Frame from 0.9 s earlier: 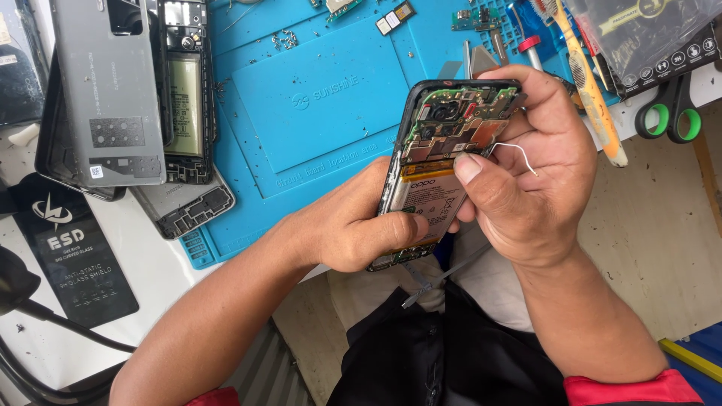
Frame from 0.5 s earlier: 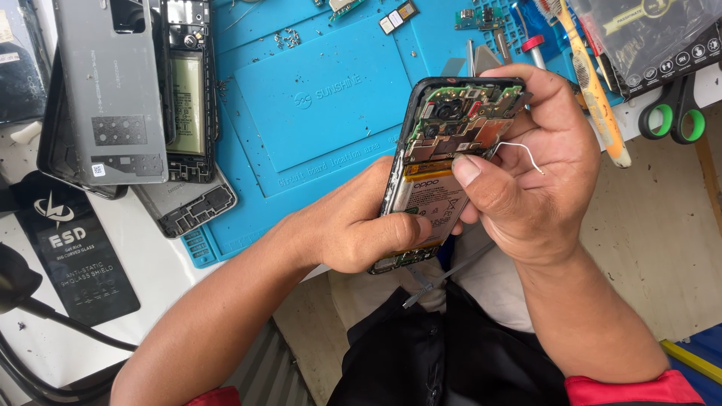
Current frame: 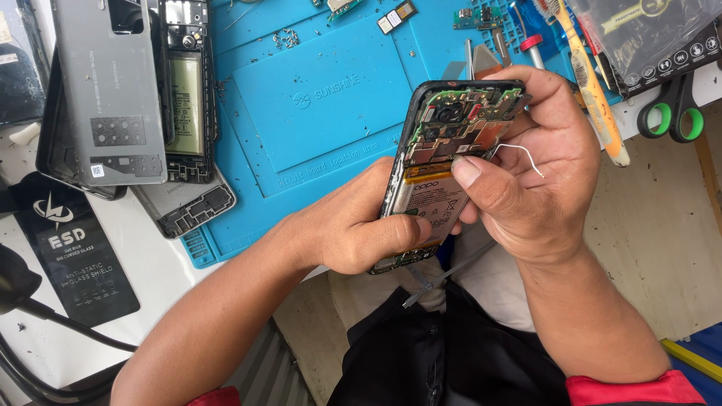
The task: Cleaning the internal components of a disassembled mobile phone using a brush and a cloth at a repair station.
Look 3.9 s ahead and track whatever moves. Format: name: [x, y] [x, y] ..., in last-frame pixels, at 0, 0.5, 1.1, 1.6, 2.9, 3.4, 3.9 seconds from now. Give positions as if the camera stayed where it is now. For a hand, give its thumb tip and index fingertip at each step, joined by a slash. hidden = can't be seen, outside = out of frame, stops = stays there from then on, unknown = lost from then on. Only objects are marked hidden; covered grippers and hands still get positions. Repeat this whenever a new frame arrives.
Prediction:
right hand: [462, 161]/[486, 89] [463, 161]/[484, 90] [475, 165]/[488, 92] [481, 166]/[491, 90] [476, 163]/[487, 91] stops

